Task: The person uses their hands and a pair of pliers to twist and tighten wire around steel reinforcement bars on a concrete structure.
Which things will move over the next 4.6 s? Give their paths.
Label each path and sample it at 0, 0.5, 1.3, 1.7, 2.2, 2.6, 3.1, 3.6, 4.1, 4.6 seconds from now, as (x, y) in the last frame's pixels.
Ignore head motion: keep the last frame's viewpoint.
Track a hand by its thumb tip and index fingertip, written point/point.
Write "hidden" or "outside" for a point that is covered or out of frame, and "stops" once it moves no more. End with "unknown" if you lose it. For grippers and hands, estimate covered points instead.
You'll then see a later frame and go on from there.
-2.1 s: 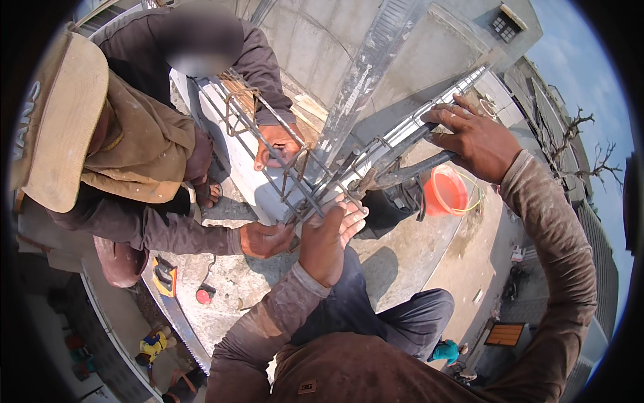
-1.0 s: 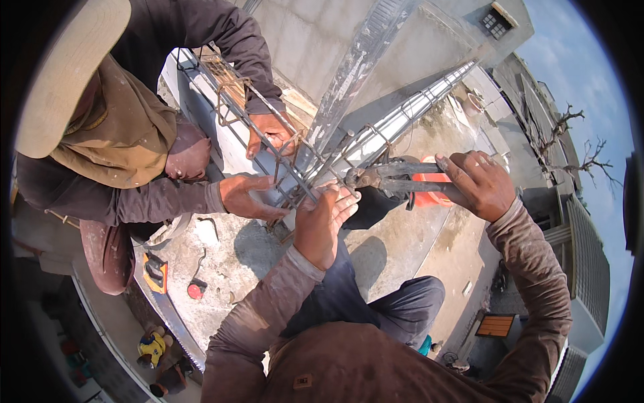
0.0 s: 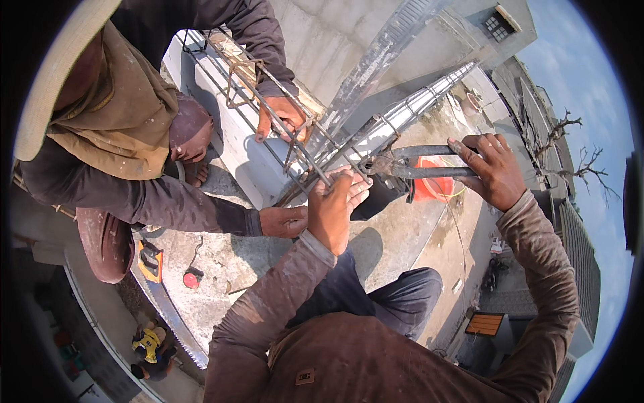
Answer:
long-handled steel pliers: (418, 162) (425, 159) (417, 153) (422, 158) (419, 154) (424, 153) (417, 147) (428, 162) (419, 154) (414, 165)
thin tie wire: (457, 227) (424, 59) hidden hidden hidden (473, 49) (469, 53) (479, 142) (471, 227) (445, 224)
left hand: (345, 176)/(351, 169) (345, 176)/(351, 170) (345, 177)/(351, 171) (344, 177)/(350, 171) (347, 175)/(352, 172) (343, 173)/(350, 171) (344, 175)/(350, 172) (347, 175)/(350, 172) (341, 176)/(344, 172) (331, 171)/(333, 168)
right hand: (463, 181)/(456, 143) (465, 172)/(481, 170) (457, 161)/(466, 141) (469, 179)/(471, 157) (463, 166)/(451, 121) (444, 130)/(471, 152) (457, 155)/(449, 118) (457, 183)/(472, 171) (454, 161)/(458, 136) (440, 192)/(443, 170)

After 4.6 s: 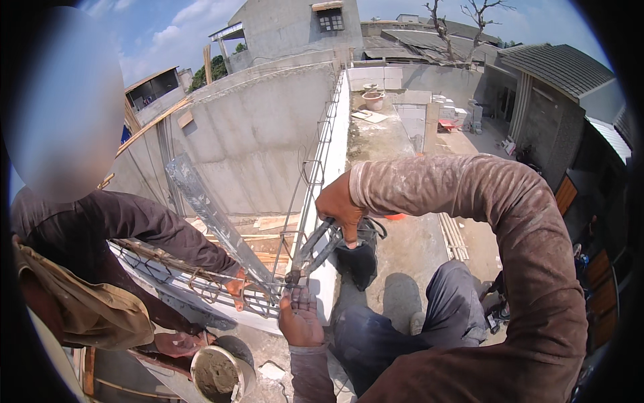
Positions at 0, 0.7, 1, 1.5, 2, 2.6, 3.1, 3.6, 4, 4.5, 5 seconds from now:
long-handled steel pliers: (318, 245) (318, 241) (331, 228) (375, 286) (398, 286) (398, 308) (374, 299) (377, 295) (397, 306) (345, 304) (325, 311)
thin tie wire: (366, 262) (350, 279) (397, 266) hidden hidden hidden (322, 365) (313, 353) (305, 343) (296, 330) (301, 333)
left hand: (284, 295)/(288, 289) (283, 299)/(286, 295) (285, 304)/(296, 292) (355, 294)/(364, 295) (363, 281)/(374, 283) (344, 335)/(357, 330) (297, 356)/(307, 354) (306, 360)/(317, 355) (312, 364)/(320, 359) (308, 331)/(281, 330) (298, 335)/(288, 332)
right hand: (353, 239)/(343, 221) (327, 239)/(351, 219) (360, 228)/(369, 220) (399, 299)/(405, 287) (408, 289)/(403, 296) (389, 317)/(393, 321) (389, 313)/(393, 314) (382, 311)/(386, 314) (402, 315)/(407, 315) (351, 320)/(354, 321) (331, 327)/(334, 325)

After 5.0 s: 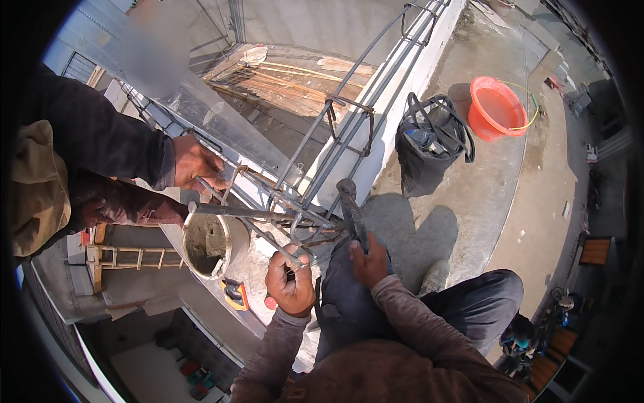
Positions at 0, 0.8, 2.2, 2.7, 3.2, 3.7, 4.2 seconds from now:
long-handled steel pliers: (353, 217) (360, 274) (374, 169) (395, 165) (381, 166) (392, 160) (423, 193)
thin tie wire: (307, 257) (301, 276) (315, 239) (314, 241) (312, 262) (313, 278) (319, 288)
left hand: (302, 258)/(290, 248) (272, 222)/(275, 225) (303, 245)/(301, 239) (296, 240)/(294, 235) (291, 236)/(286, 233) (310, 264)/(298, 260) (313, 250)/(300, 238)
right hand: (351, 244)/(356, 238) (352, 277)/(359, 265) (342, 221)/(340, 210) (349, 214)/(345, 206) (341, 209)/(342, 200) (359, 209)/(358, 205) (396, 233)/(395, 226)

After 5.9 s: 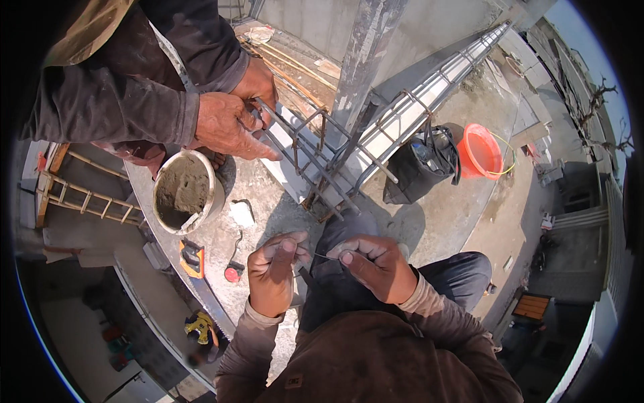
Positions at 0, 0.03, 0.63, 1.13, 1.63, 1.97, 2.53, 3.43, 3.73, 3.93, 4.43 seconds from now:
thin tie wire: (320, 256) (317, 258) (325, 202) (330, 203) (320, 224) (320, 223) (312, 201) (294, 242) (274, 256) (275, 255) (321, 205)
left hand: (296, 248)/(307, 240) (286, 243)/(302, 238) (302, 186)/(309, 183) (308, 189)/(312, 184) (295, 207)/(304, 199) (316, 205)/(320, 198) (306, 183)/(304, 171) (304, 191)/(307, 188) (308, 199)/(306, 184) (313, 196)/(310, 189) (303, 191)/(305, 197)
right hand: (342, 265)/(333, 257) (343, 265)/(334, 258) (358, 237)/(358, 217) (352, 243)/(358, 228) (342, 255)/(339, 235) (329, 243)/(321, 236) (324, 218)/(317, 211) (307, 227)/(311, 208) (292, 225)/(302, 196) (290, 243)/(304, 209) (344, 290)/(341, 272)

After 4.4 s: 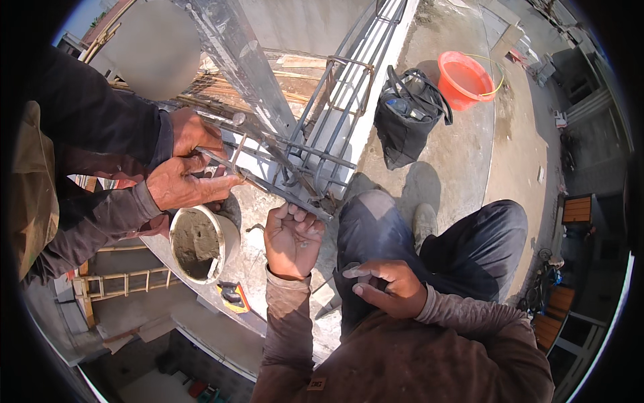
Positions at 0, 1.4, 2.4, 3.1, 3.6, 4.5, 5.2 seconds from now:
long-handled steel pliers: hidden hidden hidden (385, 210) (418, 197) (321, 269) (294, 245)
thin tie wire: (307, 212) (327, 214) (321, 218) hidden hidden hidden hidden
left hand: (285, 206)/(288, 212) (321, 233)/(313, 224) (318, 219)/(320, 211) (292, 272)/(294, 270) (279, 237)/(268, 226) (303, 260)/(274, 234) (309, 247)/(263, 208)
right hand: (359, 289)/(351, 271) (375, 196)/(380, 208) (332, 220)/(338, 221) (383, 232)/(397, 217) (422, 217)/(418, 217) (319, 294)/(294, 284) (285, 285)/(274, 278)

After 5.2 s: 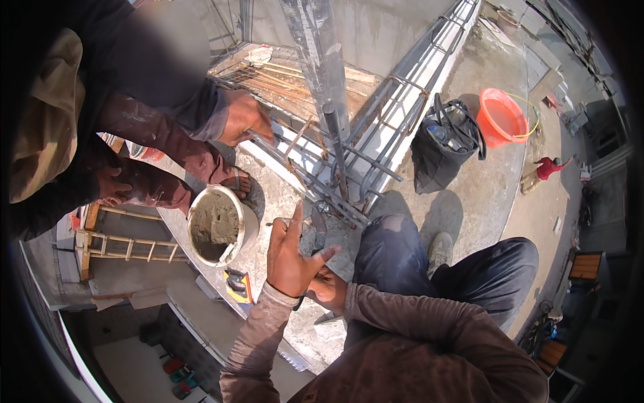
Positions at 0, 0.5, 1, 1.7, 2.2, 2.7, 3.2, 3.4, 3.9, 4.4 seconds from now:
long-handled steel pliers: (316, 247) (320, 241) (326, 248) (317, 255) (318, 251) (317, 253) (320, 246) (312, 257) (319, 260) (359, 271)
left hand: (332, 252)/(297, 204) (327, 248)/(305, 208) (338, 249)/(327, 227) (333, 242)/(342, 234) (336, 251)/(330, 242) (337, 243)/(332, 240) (341, 237)/(332, 237) (327, 241)/(332, 243) (331, 240)/(333, 237) (309, 263)/(337, 257)
right hand: (299, 284)/(290, 275) (302, 281)/(292, 271) (303, 280)/(301, 264) (294, 278)/(292, 276) (299, 284)/(297, 276) (292, 278)/(290, 274) (292, 285)/(298, 268) (291, 291)/(291, 291) (304, 293)/(314, 275) (375, 286)/(373, 290)

